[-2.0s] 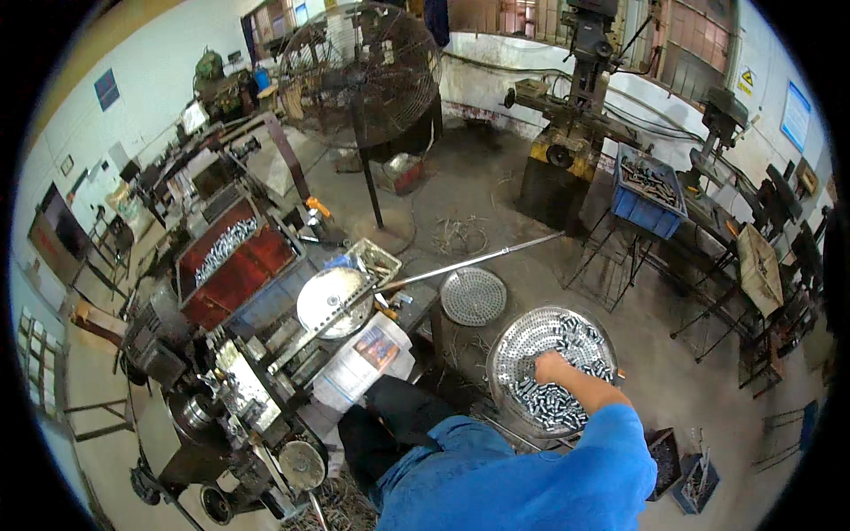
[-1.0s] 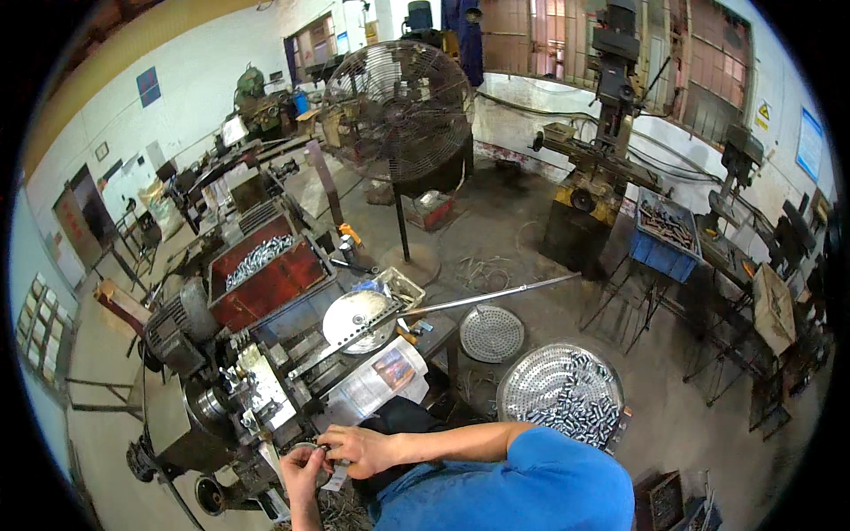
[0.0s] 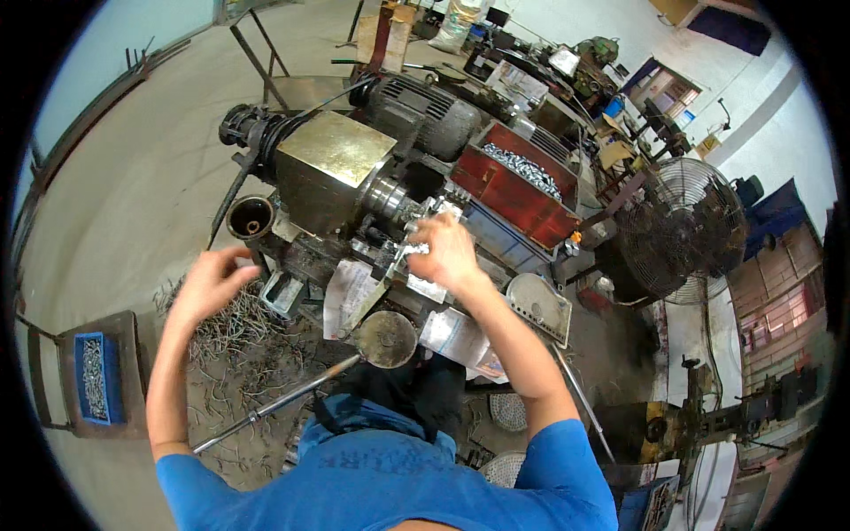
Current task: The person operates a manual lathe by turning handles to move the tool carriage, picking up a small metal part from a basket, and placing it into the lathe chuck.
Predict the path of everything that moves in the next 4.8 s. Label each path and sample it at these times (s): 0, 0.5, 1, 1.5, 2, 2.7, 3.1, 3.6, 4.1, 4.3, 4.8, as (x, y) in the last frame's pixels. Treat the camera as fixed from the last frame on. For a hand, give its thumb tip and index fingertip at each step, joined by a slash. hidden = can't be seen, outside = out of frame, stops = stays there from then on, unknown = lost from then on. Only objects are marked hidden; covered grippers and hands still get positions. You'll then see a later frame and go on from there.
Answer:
long bent chuck clamping lever: (215, 228) (202, 262) (205, 254) (167, 218) (175, 236) stops
long chrome feed lever with disc: (582, 398) (582, 398) (582, 398) (582, 398) (582, 398) (533, 418) (512, 415) (576, 402) (584, 404) stops
lathe tool carriage: (428, 272) (428, 272) (428, 272) (428, 272) (428, 272) (425, 247) (423, 241) (426, 248) (434, 253) stops
short black switch lever: hidden hidden hidden hidden (263, 277) (225, 333) (235, 318) (261, 279) (270, 283) (268, 282) hidden
small cylindrical metal part: (406, 244) (407, 210) (415, 211) (407, 211) (395, 208) stops
left hand: (255, 271)/(249, 257) (200, 314)/(184, 312) (192, 313)/(180, 303) (145, 248)/(139, 235) (256, 291)/(255, 281) (226, 348)/(225, 349) (236, 328)/(235, 327) (261, 286)/(254, 277) (280, 300)/(267, 294) (277, 304)/(265, 293) (164, 245)/(156, 241)
right hand: (417, 261)/(417, 245) (411, 228)/(413, 219) (412, 234)/(410, 220) (421, 243)/(416, 221) (549, 369)/(555, 351) (521, 457)/(531, 457) (488, 459)/(498, 457) (579, 417)/(598, 405) (540, 408)/(551, 393) (548, 359)/(555, 340) (406, 225)/(409, 217)

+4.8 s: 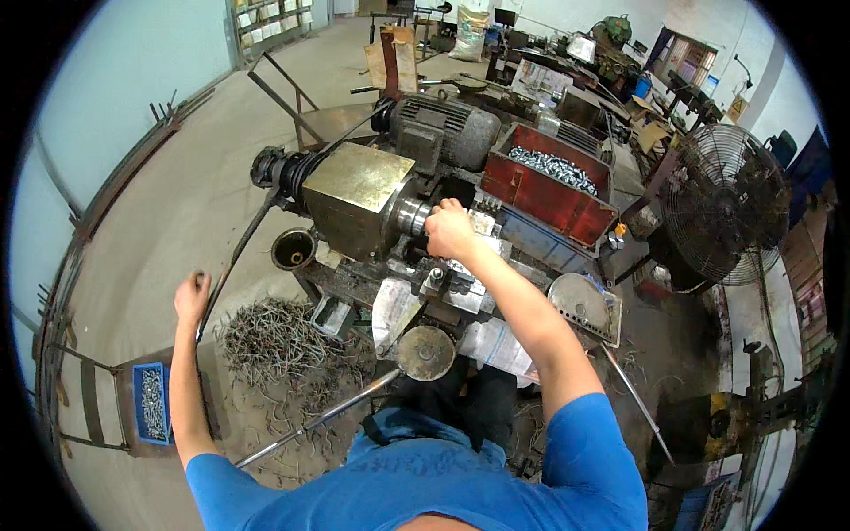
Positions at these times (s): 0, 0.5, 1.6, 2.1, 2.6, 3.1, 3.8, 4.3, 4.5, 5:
long bent chuck clamping lever: (219, 287) (252, 287) (245, 275) (259, 285) (259, 285) (259, 285) (259, 285) (245, 299) (248, 287) (209, 266)
small cylindrical metal part: hidden hidden hidden (544, 495) (560, 470) (478, 363) (439, 301) (434, 222) stops
left hand: (213, 283)/(206, 280) (256, 317)/(246, 315) (250, 302)/(237, 277) (305, 313)/(307, 290) (323, 328)/(327, 308) (468, 347)/(481, 376) (355, 301)/(358, 300) (253, 350)/(237, 336) (252, 349)/(238, 342) (184, 312)/(182, 308)
right hand: (437, 241)/(439, 233) (440, 242)/(445, 235) (573, 500)/(576, 494) (529, 510)/(532, 503) (541, 486)/(551, 473) (481, 401)/(478, 370) (460, 335)/(445, 311) (443, 244)/(437, 233) (437, 243)/(437, 234) (435, 246)/(439, 237)

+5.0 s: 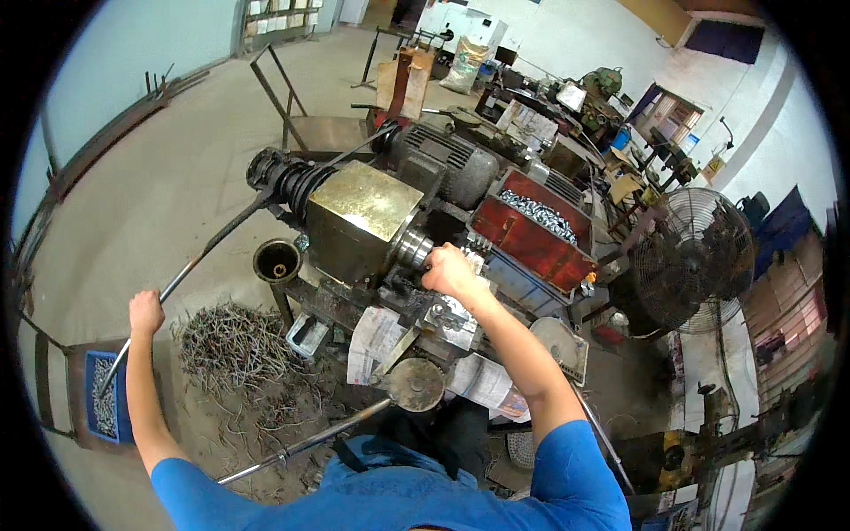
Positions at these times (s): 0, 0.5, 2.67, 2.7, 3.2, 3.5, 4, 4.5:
long bent chuck clamping lever: (194, 263) (234, 269) (234, 269) (234, 269) (234, 269) (234, 269) (243, 297) (247, 287)
small cylindrical metal part: (432, 258) (424, 257) (424, 257) (424, 257) (424, 257) (438, 256) (427, 255) (513, 219)
left hand: (154, 306)/(153, 300) (288, 329)/(279, 319) (292, 333)/(282, 326) (295, 332)/(283, 326) (302, 341)/(289, 335) (262, 309)/(253, 302) (239, 334)/(219, 329) (237, 319)/(229, 317)
right hand: (429, 278)/(433, 270) (515, 358)/(515, 343) (579, 449)/(604, 435) (574, 453)/(599, 440) (559, 386)/(566, 368) (447, 282)/(446, 265) (426, 276)/(429, 268) (512, 248)/(511, 231)

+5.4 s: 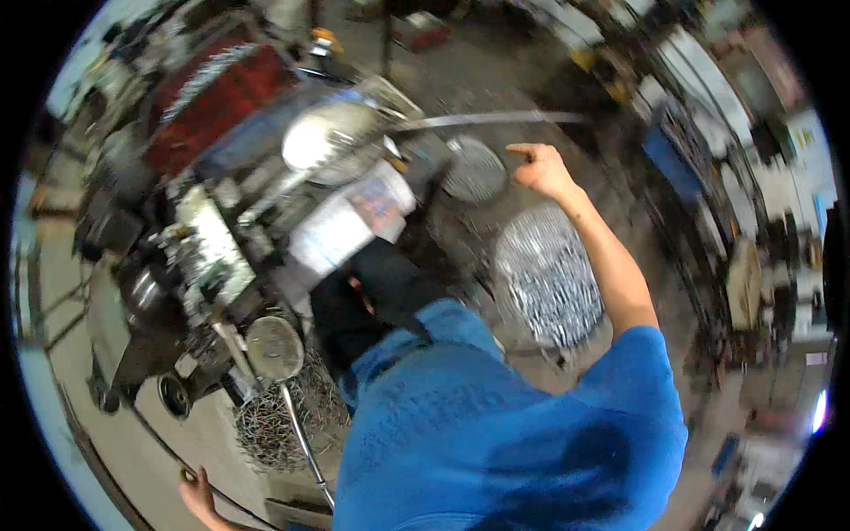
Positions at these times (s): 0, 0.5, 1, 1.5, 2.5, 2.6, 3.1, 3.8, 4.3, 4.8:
long bent chuck clamping lever: (193, 475) (193, 475) (193, 475) (193, 475) (193, 475) (201, 457) (202, 458) (180, 473) stops
long chrome feed lever with disc: (491, 118) (491, 118) (491, 118) (491, 118) (491, 118) (491, 118) (491, 118) (491, 118) (501, 119) (467, 213)
lathe tool carriage: (212, 248) (212, 248) (212, 248) (212, 248) (212, 248) (212, 248) (212, 248) (212, 248) (257, 217) (227, 238)
short black switch lever: hidden hidden hidden hidden hidden hidden hidden (237, 387) (236, 407) (277, 443)
small cylindrical metal part: hidden (533, 285) (458, 248) (297, 318) (176, 248) (178, 248) (179, 247) (176, 255) stops
left hand: (196, 471)/(186, 470) (200, 404)/(184, 384) (255, 362)/(250, 349) (276, 319)/(305, 318) (214, 488)/(211, 490) (228, 485)/(220, 487) (234, 486)/(228, 490) (245, 389)/(236, 394) (243, 409)/(231, 406) (287, 445)/(286, 446)
right hand: (520, 173)/(512, 153) (537, 301)/(534, 291) (477, 280)/(458, 252) (340, 339)/(299, 334) (192, 255)/(187, 251) (193, 259)/(187, 255) (193, 262)/(184, 257) (272, 190)/(247, 181) (515, 137)/(511, 116) (492, 256)/(500, 240)

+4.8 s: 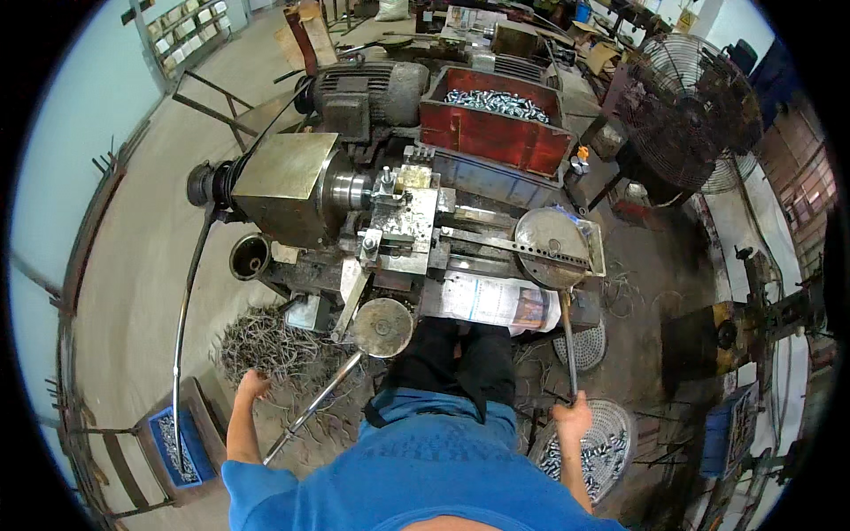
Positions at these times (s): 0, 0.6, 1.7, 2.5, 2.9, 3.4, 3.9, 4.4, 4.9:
long bent chuck clamping lever: (185, 303) (185, 303) (185, 303) (210, 310) (211, 299) (192, 327) (186, 301) hidden hidden
long chrome feed lever with disc: (572, 365) (620, 345) (639, 322) stops
short black switch lever: (263, 372) (262, 331) hidden hidden hidden hidden hidden hidden hidden
small cylindrical metal part: hidden hidden hidden hidden hidden hidden hidden (567, 438) (523, 370)
left hand: (269, 382)/(266, 381) (266, 337)/(261, 334) (236, 297)/(234, 295) (225, 333)/(224, 336) (226, 328)/(226, 331) (199, 331)/(200, 337) (193, 304)/(192, 311) (244, 284)/(238, 284) (389, 309)/(389, 307)
right hand: (560, 406)/(574, 400) (624, 360)/(635, 350) (439, 227)/(432, 204) (386, 214)/(390, 204) (423, 186)/(408, 151) (610, 361)/(617, 344) (552, 461)/(556, 454) (551, 453)/(553, 449) (506, 407)/(513, 380)

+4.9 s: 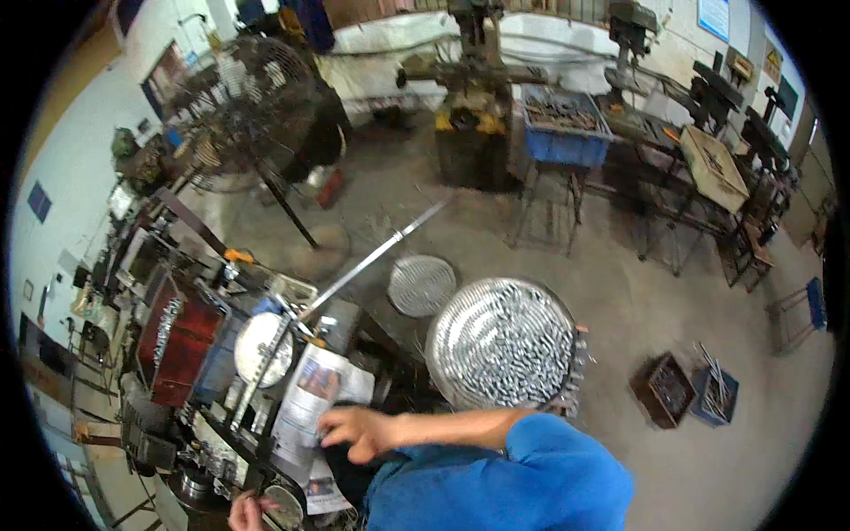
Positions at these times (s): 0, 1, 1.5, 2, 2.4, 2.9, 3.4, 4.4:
lathe tool carriage: (219, 451) (219, 451) (219, 451) (219, 451) (219, 451) (219, 451) (219, 451) (258, 406)
small cylindrical metal part: (323, 431) (307, 456) (292, 480) (236, 477) (198, 457) (197, 451) (201, 449) (202, 458)
left hand: (250, 502)/(255, 498) (302, 459)/(313, 469) (284, 483)/(302, 497) outside outside outside outside outside
right hand: (355, 455)/(329, 443) (334, 468)/(323, 468) (322, 493)/(304, 493) (257, 482)/(241, 483) (209, 461)/(205, 456) (205, 456)/(201, 454) (207, 455)/(203, 452) (391, 258)/(385, 248)

